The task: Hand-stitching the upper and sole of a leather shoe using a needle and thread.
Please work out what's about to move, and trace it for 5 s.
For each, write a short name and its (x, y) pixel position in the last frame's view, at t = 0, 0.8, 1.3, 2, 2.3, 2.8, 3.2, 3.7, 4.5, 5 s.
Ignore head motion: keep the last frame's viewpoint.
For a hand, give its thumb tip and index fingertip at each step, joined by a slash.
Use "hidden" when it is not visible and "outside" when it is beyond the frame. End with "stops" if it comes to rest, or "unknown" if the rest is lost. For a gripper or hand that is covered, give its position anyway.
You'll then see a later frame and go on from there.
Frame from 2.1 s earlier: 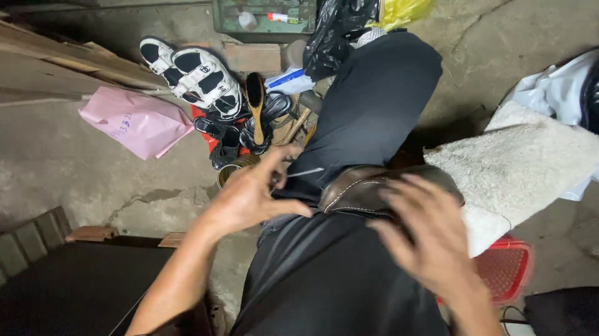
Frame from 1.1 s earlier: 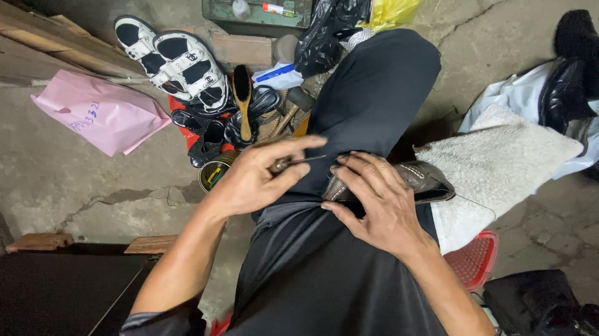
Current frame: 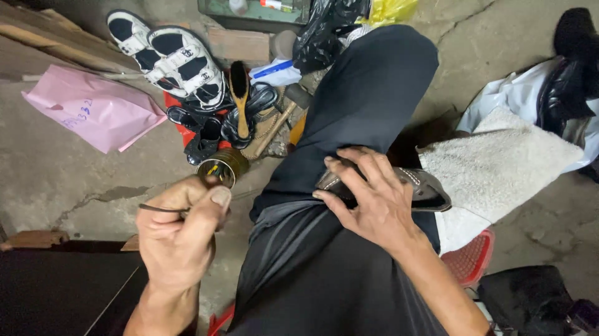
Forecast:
brown leather shoe: (386, 189) (396, 186) (399, 189) (399, 188) (407, 187) (394, 185) (401, 184) (398, 179) (402, 178) (406, 179)
wooden-handled stitching awl: (178, 211) (314, 188) (308, 189) (306, 181) (302, 185) (283, 169) (300, 184) (245, 174) (114, 143) (323, 172)
thin dark thread: (262, 189) (454, 220) (451, 228) (478, 198) (505, 203) (491, 198) (489, 197) (489, 186) (487, 195) (457, 205)
left hand: (222, 193)/(209, 228) (343, 201)/(321, 174) (341, 199)/(314, 162) (343, 202)/(313, 155) (333, 190)/(326, 162) (317, 167)/(307, 150) (308, 180)/(322, 177) (254, 188)/(256, 182) (141, 128)/(131, 119) (360, 196)/(332, 124)
right hand: (316, 191)/(328, 160) (460, 244)/(451, 235) (450, 262)/(444, 249) (545, 207)/(563, 199) (334, 229)/(348, 176) (316, 202)/(342, 160) (328, 207)/(354, 165) (324, 206)/(349, 156) (354, 205)/(377, 149) (457, 224)/(461, 208)

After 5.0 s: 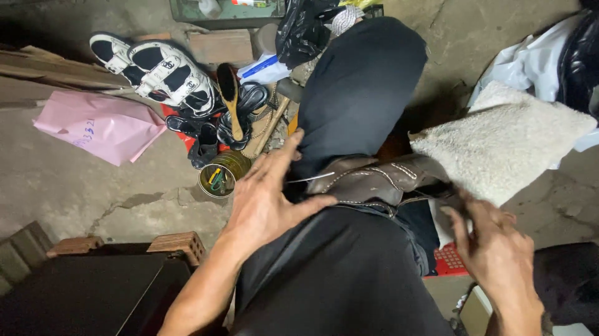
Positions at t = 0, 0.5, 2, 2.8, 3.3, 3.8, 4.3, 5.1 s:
brown leather shoe: (379, 183) (384, 183) (377, 177) (381, 181) (395, 199) (434, 220) (449, 230) (381, 187)
wooden-handled stitching awl: (292, 181) (295, 166) (308, 215) (307, 200) (367, 292) (369, 224) (443, 295) (288, 208)
thin dark thread: (459, 196) (474, 217) (437, 200) (451, 197) (455, 147) (466, 158) stops
left hand: (334, 203)/(297, 130) (324, 179)/(292, 120) (329, 208)/(307, 224) (341, 198)/(290, 208) (402, 283)/(386, 282) (342, 243)/(359, 198) (382, 287)/(432, 276) (272, 225)/(301, 205)
right hand: (452, 220)/(458, 201) (501, 231)/(488, 219) (492, 218)/(478, 219) (478, 202)/(475, 212) (381, 247)/(421, 192) (450, 290)/(462, 218) (486, 305)/(486, 227) (319, 228)/(332, 173)

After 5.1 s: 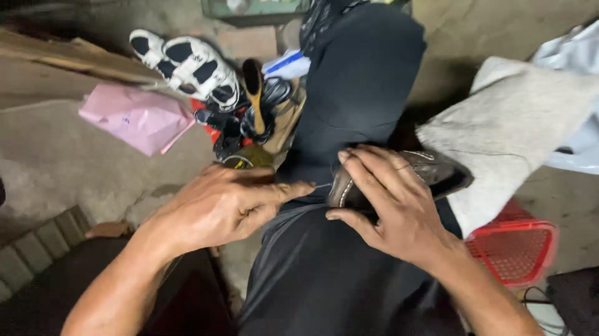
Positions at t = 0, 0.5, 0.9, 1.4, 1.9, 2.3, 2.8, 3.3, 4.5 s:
brown leather shoe: (398, 180) (398, 179) (400, 180) (397, 179) (378, 167) (379, 161) (373, 163) (386, 171) (367, 173)
wooden-handled stitching awl: (295, 189) (285, 188) (296, 190) (289, 165) (284, 144) (314, 160) (314, 160) (314, 160) (279, 162)
thin dark thread: (482, 155) (482, 155) (482, 155) (482, 155) (482, 155) (482, 155) (462, 197) (462, 190) (483, 203)
left hand: (280, 207)/(310, 190) (265, 209)/(318, 193) (289, 208)/(319, 180) (295, 188)/(297, 202) (289, 155)/(289, 151) (422, 185)/(408, 182) (386, 181)/(378, 184) (409, 202)/(400, 208) (279, 174)/(297, 155)
right hand: (327, 214)/(342, 158) (311, 202)/(330, 153) (312, 201)/(332, 153) (319, 194)/(336, 149) (572, 246)/(579, 237) (461, 180)/(457, 177) (485, 215)/(479, 208) (525, 222)/(516, 217) (387, 171)/(375, 169)

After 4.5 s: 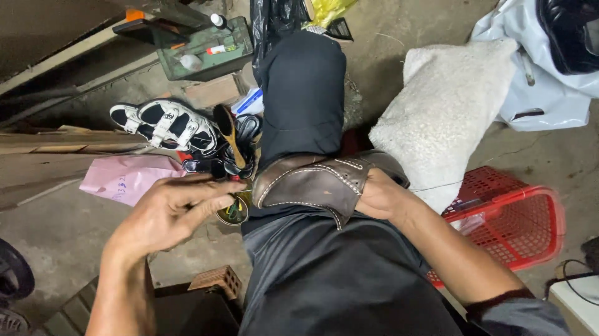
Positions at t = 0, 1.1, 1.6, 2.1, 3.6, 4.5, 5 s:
brown leather shoe: (328, 185) (321, 186) (329, 181) (334, 179) (332, 168) (312, 159) (304, 156)
wooden-handled stitching awl: (220, 194) (218, 170) (233, 178) (239, 173) (242, 164) (224, 179) (241, 167)
thin dark thread: (438, 187) (434, 188) (437, 182) (441, 182) (439, 175) (392, 179) (401, 185)
left hand: (227, 205)/(243, 184) (226, 172)/(248, 170) (235, 185)/(246, 182) (251, 192)/(253, 183) (276, 190)/(249, 132) (252, 177)/(253, 160) (270, 165)/(272, 153)
right hand: (336, 179)/(327, 179) (350, 170)/(342, 166) (358, 176)/(346, 169) (367, 181)/(353, 172) (368, 174)/(374, 177) (275, 189)/(269, 139) (281, 184)/(270, 134)

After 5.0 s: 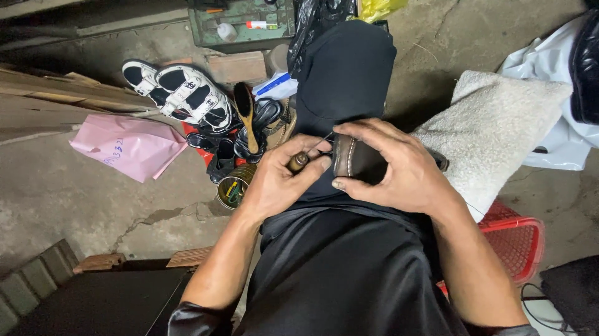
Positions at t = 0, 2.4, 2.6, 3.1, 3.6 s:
brown leather shoe: (374, 161) (408, 180) (408, 180) (385, 176) (388, 169)
wooden-handled stitching awl: (302, 159) (293, 167) (288, 158) (284, 178) (294, 154)
thin dark thread: (473, 207) (526, 202) (515, 201) (488, 196) (476, 192)
left hand: (326, 161)/(328, 149) (324, 161)/(316, 148) (315, 148)/(317, 139) (305, 166)/(296, 171) (336, 147)/(322, 126)
right hand: (338, 183)/(337, 129) (531, 209)/(542, 202) (442, 177)/(465, 178) (309, 184)/(324, 143) (331, 186)/(347, 132)

